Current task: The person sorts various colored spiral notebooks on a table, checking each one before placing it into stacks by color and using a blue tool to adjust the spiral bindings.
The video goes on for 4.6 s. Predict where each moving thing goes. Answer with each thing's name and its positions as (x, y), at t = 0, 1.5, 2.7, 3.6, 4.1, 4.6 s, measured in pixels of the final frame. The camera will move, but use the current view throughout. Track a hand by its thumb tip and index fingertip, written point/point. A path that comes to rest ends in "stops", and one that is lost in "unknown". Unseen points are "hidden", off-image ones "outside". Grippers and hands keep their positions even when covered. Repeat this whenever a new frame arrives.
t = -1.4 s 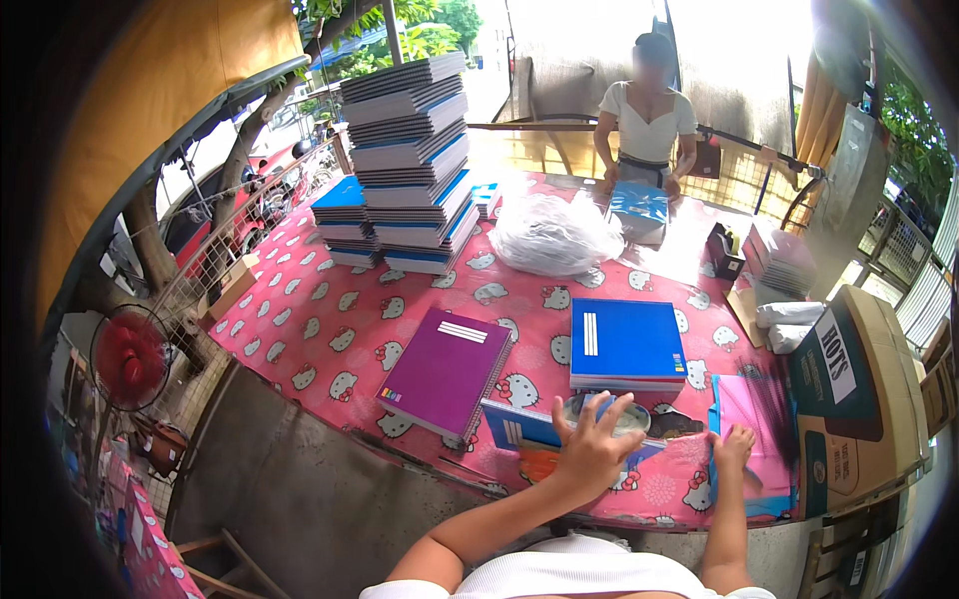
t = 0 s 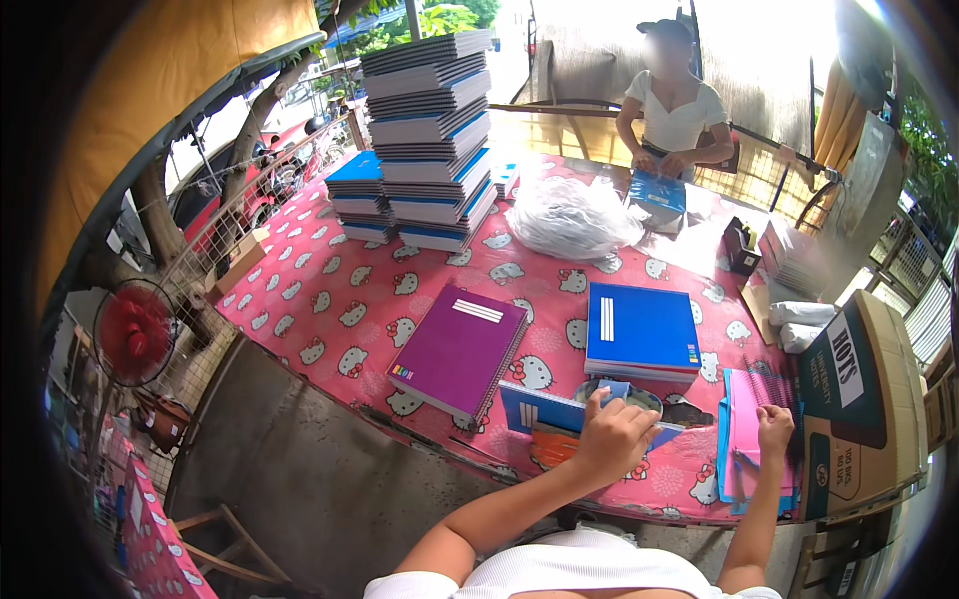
black spiral binding coil: (761, 395) (684, 428) (682, 427) (682, 420) (681, 418) (672, 427)
right hand: (763, 415)/(767, 408) (683, 429)/(682, 409) (678, 438)/(677, 424) (676, 431)/(678, 414) (678, 426)/(678, 406) (657, 487)/(662, 418)

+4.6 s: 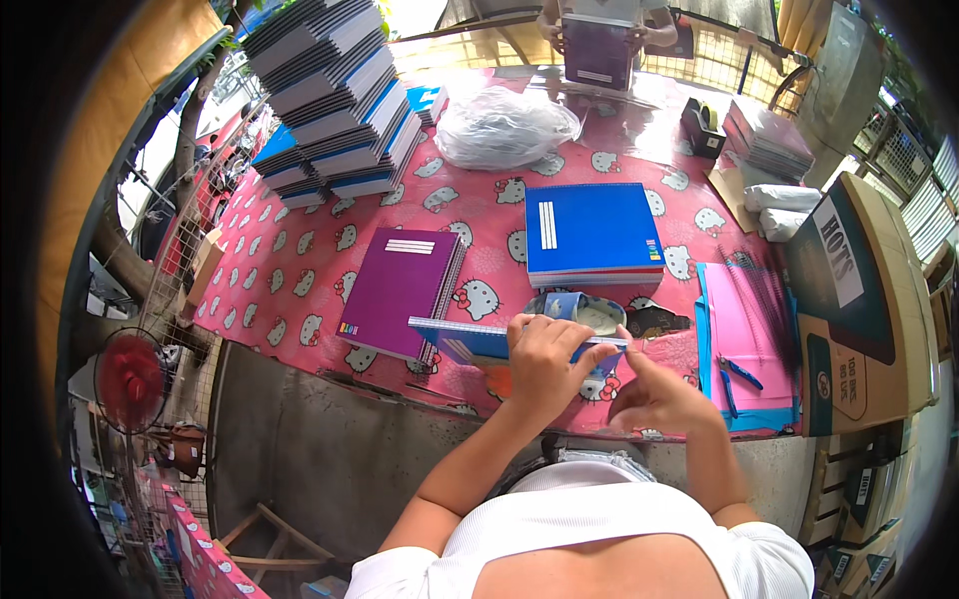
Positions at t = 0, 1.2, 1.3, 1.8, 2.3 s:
black spiral binding coil: (629, 343) (628, 380) (628, 372) (618, 356) (609, 348)
left hand: (613, 348)/(593, 334) (600, 391)/(599, 377) (606, 383)/(602, 366) (595, 363)/(595, 347) (598, 361)/(598, 342)
right hand: (620, 416)/(617, 333) (638, 388)/(624, 377) (640, 381)/(629, 368) (629, 362)/(633, 349) (616, 354)/(621, 345)

